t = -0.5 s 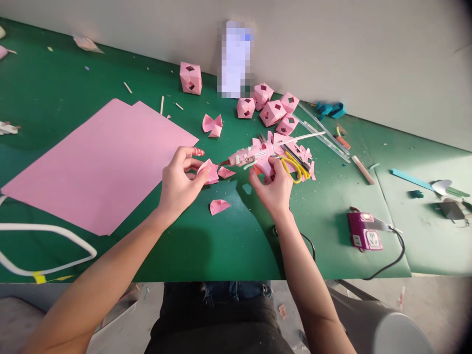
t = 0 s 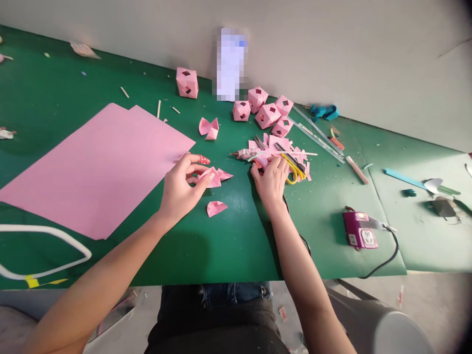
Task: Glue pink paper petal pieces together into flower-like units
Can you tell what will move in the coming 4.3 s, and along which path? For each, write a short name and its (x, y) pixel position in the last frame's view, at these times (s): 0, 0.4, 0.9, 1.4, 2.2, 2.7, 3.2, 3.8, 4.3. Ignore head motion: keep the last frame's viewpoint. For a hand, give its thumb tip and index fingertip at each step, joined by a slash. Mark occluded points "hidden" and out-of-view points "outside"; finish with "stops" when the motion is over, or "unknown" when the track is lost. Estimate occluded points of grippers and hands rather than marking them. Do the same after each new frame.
pink paper petal piece: (211, 178) (213, 181) (220, 183) (220, 186) (226, 181) (229, 180) (225, 177) (226, 179) (229, 191)
left hand: (215, 174)/(206, 165) (218, 177)/(210, 167) (224, 181)/(214, 169) (224, 182)/(214, 169) (217, 172)/(213, 165) (231, 188)/(224, 174) (229, 184)/(218, 170) (228, 184)/(219, 168) (233, 196)/(228, 172)
right hand: (255, 163)/(266, 161) (247, 164)/(244, 164) (225, 179)/(227, 182) (221, 188)/(221, 186) (227, 181)/(235, 189) (228, 181)/(237, 189) (238, 170)/(231, 182) (225, 181)/(230, 194) (231, 182)/(232, 185)

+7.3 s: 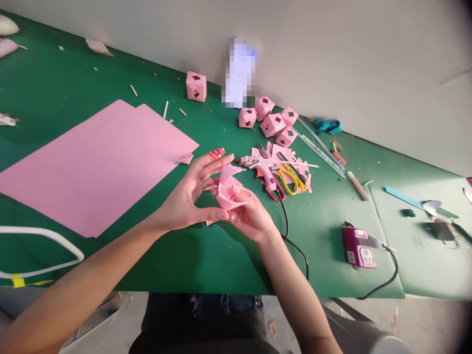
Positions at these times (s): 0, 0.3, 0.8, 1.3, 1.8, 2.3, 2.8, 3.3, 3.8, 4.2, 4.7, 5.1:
pink paper petal piece: (232, 198) (225, 186) (253, 181) (246, 187) (241, 185) (237, 181) (240, 188) (236, 197) (238, 195) (241, 194) (237, 198) (235, 198)
partly assembled pink paper flower unit: (228, 183) (215, 171) (215, 174) (216, 183) (216, 181) (215, 179) (216, 181) (219, 184) (220, 182) (216, 181) (218, 189) (219, 192)
left hand: (230, 217)/(225, 157) (227, 204)/(210, 149) (226, 195)/(216, 150) (230, 207)/(217, 154) (226, 202)/(218, 156) (226, 201)/(216, 154) (227, 204)/(221, 157) (230, 205)/(226, 166) (222, 202)/(225, 165) (216, 183)/(214, 167) (223, 192)/(221, 178) (221, 192)/(222, 178)
right hand: (231, 186)/(220, 192) (231, 184)/(220, 190) (246, 189)/(258, 164) (235, 201)/(249, 173) (231, 198)/(246, 175) (247, 183)/(243, 168) (247, 194)/(247, 184) (241, 195)/(241, 186) (241, 194)/(244, 185) (245, 195)/(245, 185) (239, 201)/(242, 187) (236, 202)/(240, 189)

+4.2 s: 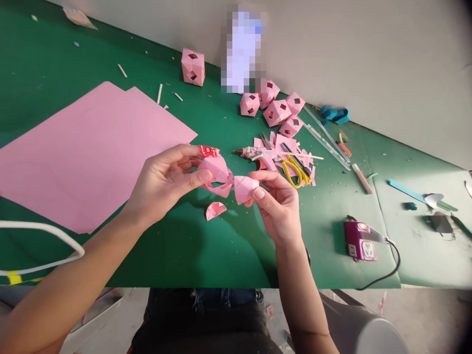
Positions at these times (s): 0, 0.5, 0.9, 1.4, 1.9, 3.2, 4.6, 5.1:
pink paper petal piece: (245, 189) (240, 193) (238, 193) (236, 194) (235, 193) (228, 194) (248, 180) (247, 180)
partly assembled pink paper flower unit: (216, 174) (218, 183) (219, 186) (220, 187) (221, 187) (220, 191) (235, 180) (236, 178)
left hand: (217, 177)/(214, 158) (224, 186)/(221, 170) (223, 187)/(224, 171) (224, 184)/(224, 173) (225, 184)/(223, 176) (220, 182)/(221, 173) (231, 206)/(224, 173) (227, 193)/(229, 181)
right hand: (249, 189)/(249, 178) (242, 196)/(246, 181) (239, 197)/(243, 182) (238, 196)/(241, 182) (237, 198)/(240, 180) (226, 203)/(231, 188) (259, 183)/(257, 174) (255, 183)/(257, 175)

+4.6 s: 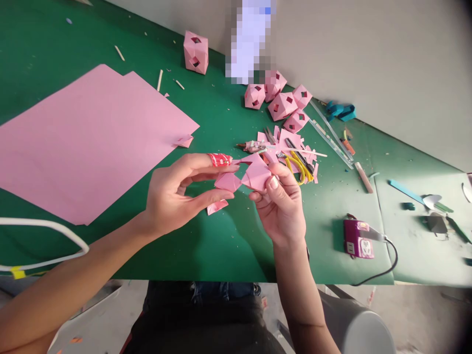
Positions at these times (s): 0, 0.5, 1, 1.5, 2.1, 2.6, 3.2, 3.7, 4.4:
pink paper petal piece: (254, 175) (253, 175) (252, 175) (249, 177) (244, 179) (244, 180) (241, 182) (242, 188) (241, 180)
partly assembled pink paper flower unit: (240, 174) (242, 173) (243, 172) (241, 173) (237, 175) (233, 174) (230, 176) (229, 183) (234, 177)
left hand: (235, 201)/(231, 166) (231, 188)/(235, 175) (228, 192)/(237, 188) (225, 192)/(229, 190) (225, 194)/(227, 191) (229, 196)/(231, 165) (228, 195)/(231, 168) (230, 202)/(229, 172) (223, 187)/(231, 169)
right hand: (266, 178)/(264, 168) (262, 178)/(263, 170) (261, 178)/(259, 169) (258, 177)/(256, 169) (250, 182)/(251, 174) (250, 185)/(251, 178) (249, 188)/(256, 160) (240, 192)/(234, 180) (237, 184)/(244, 160)

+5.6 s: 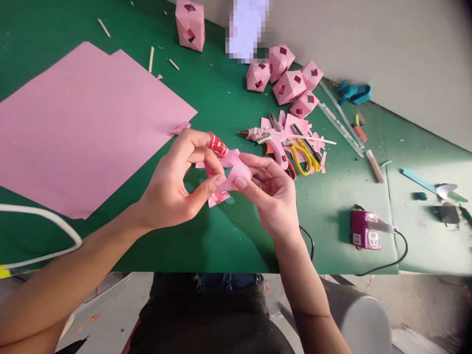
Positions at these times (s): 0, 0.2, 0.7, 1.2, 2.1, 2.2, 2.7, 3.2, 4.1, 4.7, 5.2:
pink paper petal piece: (239, 175) (239, 175) (236, 171) (238, 160) hidden hidden hidden hidden hidden hidden hidden
partly assembled pink paper flower unit: (232, 170) (231, 171) (229, 170) (236, 159) (235, 159) (236, 159) (239, 163) (237, 170) (241, 173) (234, 169) (235, 154)
left hand: (225, 183)/(224, 154) (225, 182)/(222, 155) (224, 168)/(220, 140) (223, 170)/(219, 129) (236, 184)/(233, 135) (238, 187)/(240, 144) (229, 183)/(220, 133) (222, 166)/(216, 133) (235, 195)/(237, 166) (236, 199)/(230, 139) (226, 175)/(228, 154)
right hand: (233, 180)/(239, 160) (232, 180)/(238, 160) (243, 171)/(236, 155) (244, 173)/(242, 162) (246, 174)/(253, 136) (247, 171)/(251, 137) (248, 172)/(250, 144) (245, 175)/(253, 151) (252, 184)/(259, 166) (245, 183)/(249, 172) (232, 176)/(251, 130)

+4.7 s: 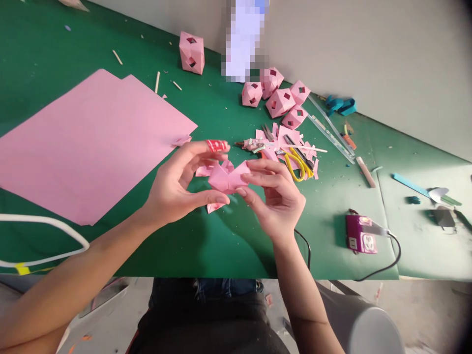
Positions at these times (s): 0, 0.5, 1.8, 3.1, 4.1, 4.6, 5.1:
partly assembled pink paper flower unit: (229, 177) (230, 164) (220, 120) stops
pink paper petal piece: (204, 170) hidden (207, 169) (221, 179) (227, 177) stops
left hand: (231, 204)/(225, 152) (223, 182)/(224, 165) (211, 161)/(208, 149) (217, 178)/(220, 175) (232, 181)/(220, 156) (231, 188)/(237, 177) (227, 179)/(228, 157)
right hand: (239, 189)/(242, 180) (228, 183)/(244, 143) (235, 174)/(233, 161) (247, 170)/(224, 176) (246, 175)/(234, 174) (234, 180)/(232, 176) (228, 186)/(232, 179)

